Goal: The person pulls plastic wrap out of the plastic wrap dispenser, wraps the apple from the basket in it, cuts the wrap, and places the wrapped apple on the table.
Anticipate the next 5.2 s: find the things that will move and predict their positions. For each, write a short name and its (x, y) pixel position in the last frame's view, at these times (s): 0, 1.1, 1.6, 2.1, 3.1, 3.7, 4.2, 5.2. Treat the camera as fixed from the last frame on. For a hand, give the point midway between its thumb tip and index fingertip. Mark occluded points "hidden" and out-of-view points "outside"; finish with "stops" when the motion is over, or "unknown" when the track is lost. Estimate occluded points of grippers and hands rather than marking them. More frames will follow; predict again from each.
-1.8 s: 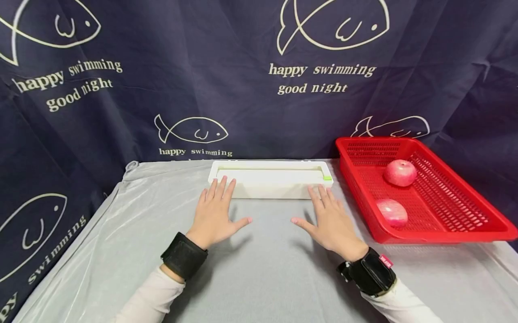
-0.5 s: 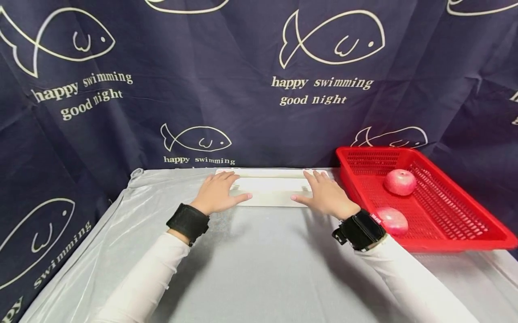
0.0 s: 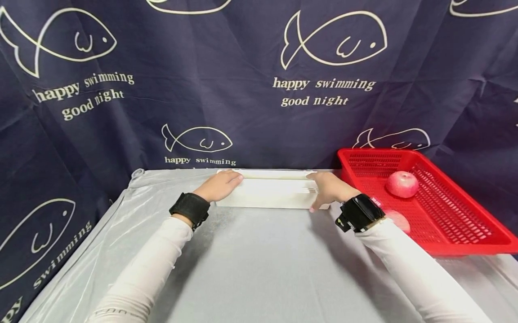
left hand: (247, 176) (246, 176) (241, 180) (241, 180) (234, 179) (233, 178) (233, 175) (231, 172)
right hand: (313, 195) (310, 192) (316, 185) (317, 185) (322, 179) (323, 177) stops

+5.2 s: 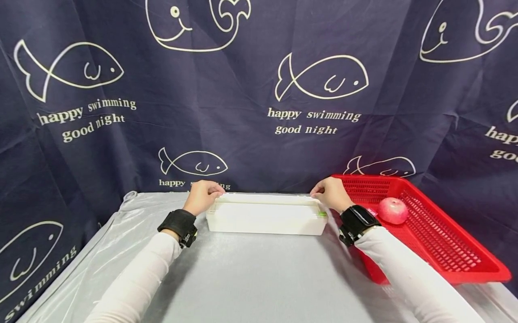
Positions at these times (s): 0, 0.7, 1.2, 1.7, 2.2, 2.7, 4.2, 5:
left hand: (226, 193) (226, 191) (226, 190) (225, 187) (224, 186) (225, 184) (224, 178) (223, 175)
right hand: (318, 197) (320, 196) (321, 194) (321, 192) (322, 191) (323, 191) (324, 185) (326, 184)

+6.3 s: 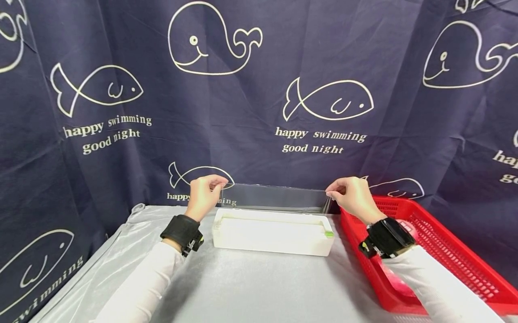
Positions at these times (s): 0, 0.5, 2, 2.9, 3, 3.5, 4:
clear plastic wrap sheet: (276, 199) (276, 198) (277, 194) (277, 190) stops
left hand: (229, 182) (229, 180) (228, 173) (227, 168) (227, 167) (227, 164) (226, 162)
right hand: (333, 194) (333, 191) (338, 183) (338, 173) (339, 172) (340, 170) (341, 167)

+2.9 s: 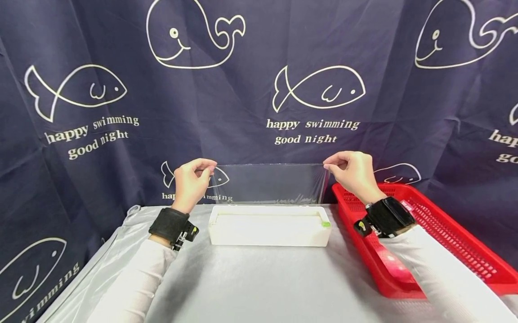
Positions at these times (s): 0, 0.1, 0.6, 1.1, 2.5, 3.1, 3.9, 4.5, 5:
clear plastic wrap sheet: (270, 185) (269, 184) (270, 183) (269, 182) (271, 176) (270, 174) (269, 170) (269, 168) (269, 166)
left hand: (217, 165) (217, 164) (216, 161) (216, 159) (215, 148) (212, 143) (209, 137) (206, 133) (204, 128)
right hand: (331, 164) (332, 163) (333, 161) (334, 158) (338, 148) (337, 141) (340, 133) (342, 128) (344, 124)

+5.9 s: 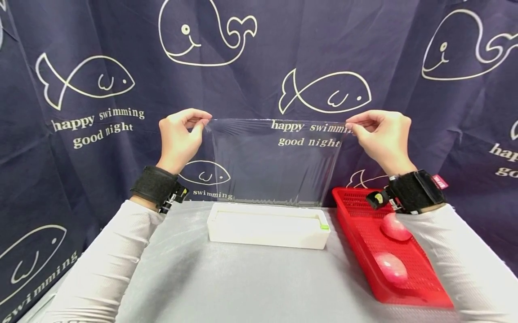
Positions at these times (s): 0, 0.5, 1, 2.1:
right hand: (356, 120) (357, 116) (361, 120) (375, 127)

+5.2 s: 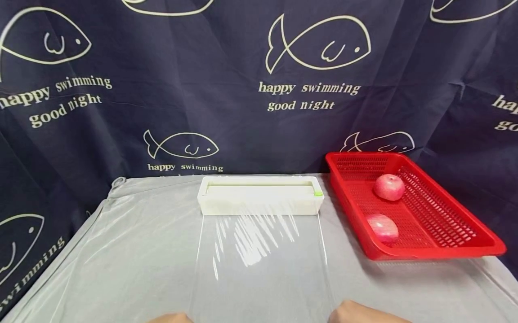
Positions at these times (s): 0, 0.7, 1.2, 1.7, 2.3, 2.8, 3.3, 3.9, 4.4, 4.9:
red apple: (381, 229) (381, 229) (381, 229) (373, 227) (377, 208) (362, 185) (301, 237) (266, 300) (265, 298) (266, 295)

